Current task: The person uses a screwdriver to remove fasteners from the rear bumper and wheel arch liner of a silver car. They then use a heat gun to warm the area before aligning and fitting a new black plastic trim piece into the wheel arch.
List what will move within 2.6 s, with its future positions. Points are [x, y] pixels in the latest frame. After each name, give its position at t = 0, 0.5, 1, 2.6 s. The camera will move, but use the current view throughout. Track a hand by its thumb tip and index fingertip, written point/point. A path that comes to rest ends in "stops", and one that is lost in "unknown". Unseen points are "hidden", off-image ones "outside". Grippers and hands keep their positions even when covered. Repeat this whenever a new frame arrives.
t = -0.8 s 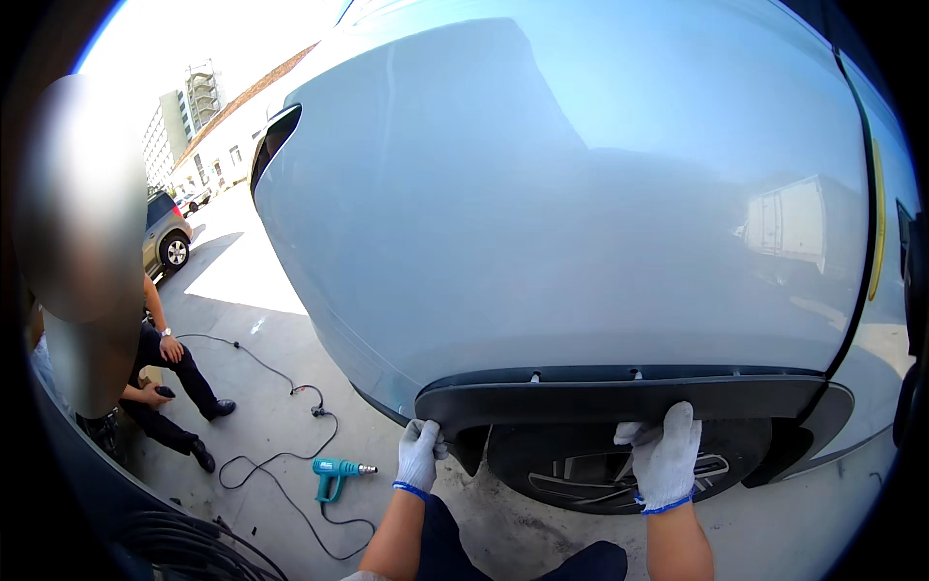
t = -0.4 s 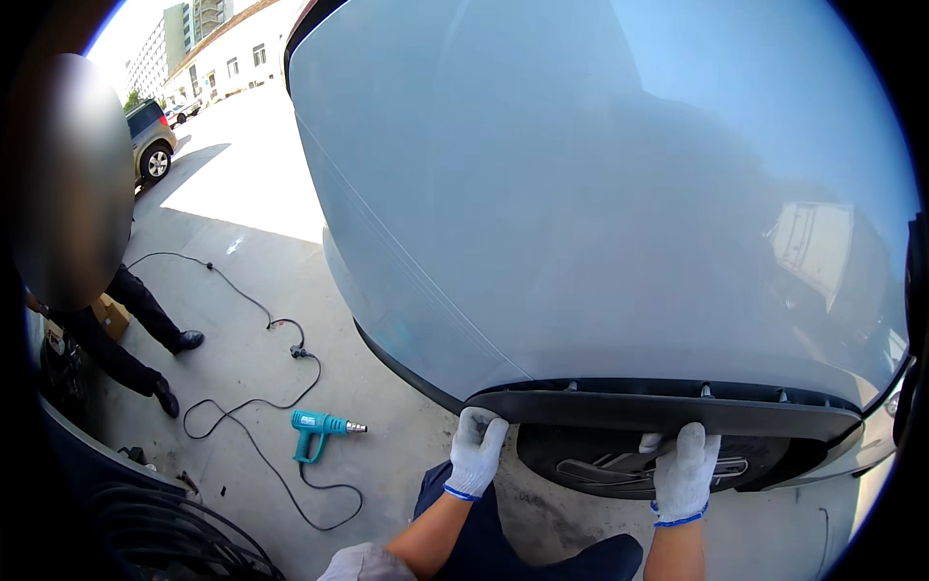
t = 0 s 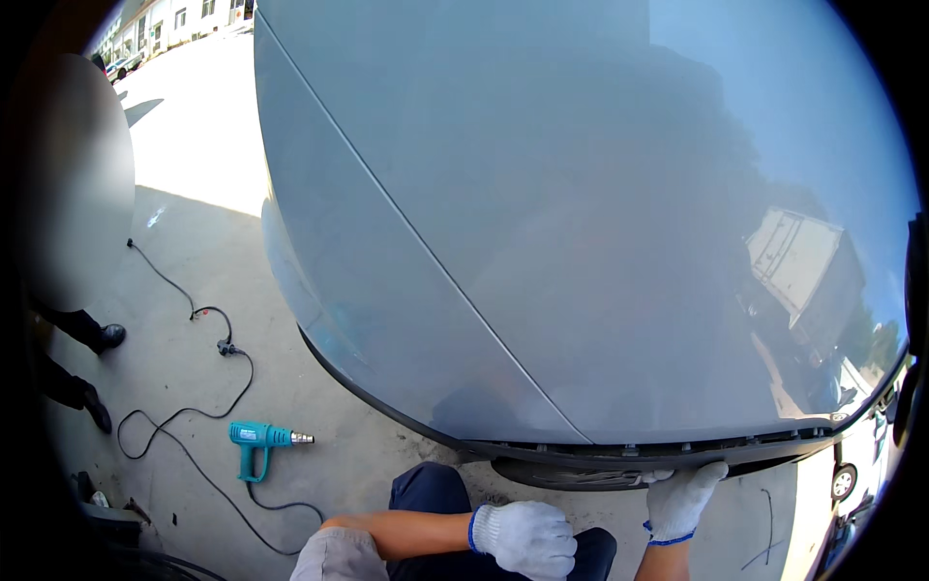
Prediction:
black plastic wheel arch trim: [646, 462] [645, 457] [735, 455] [812, 454]
left hand: [557, 553]/[555, 541] [574, 550]/[568, 535] [653, 534]/[666, 517] [791, 494]/[794, 492]
right hand: [728, 468]/[692, 429] [731, 468]/[692, 421] [658, 449]/[651, 426] [712, 482]/[699, 480]

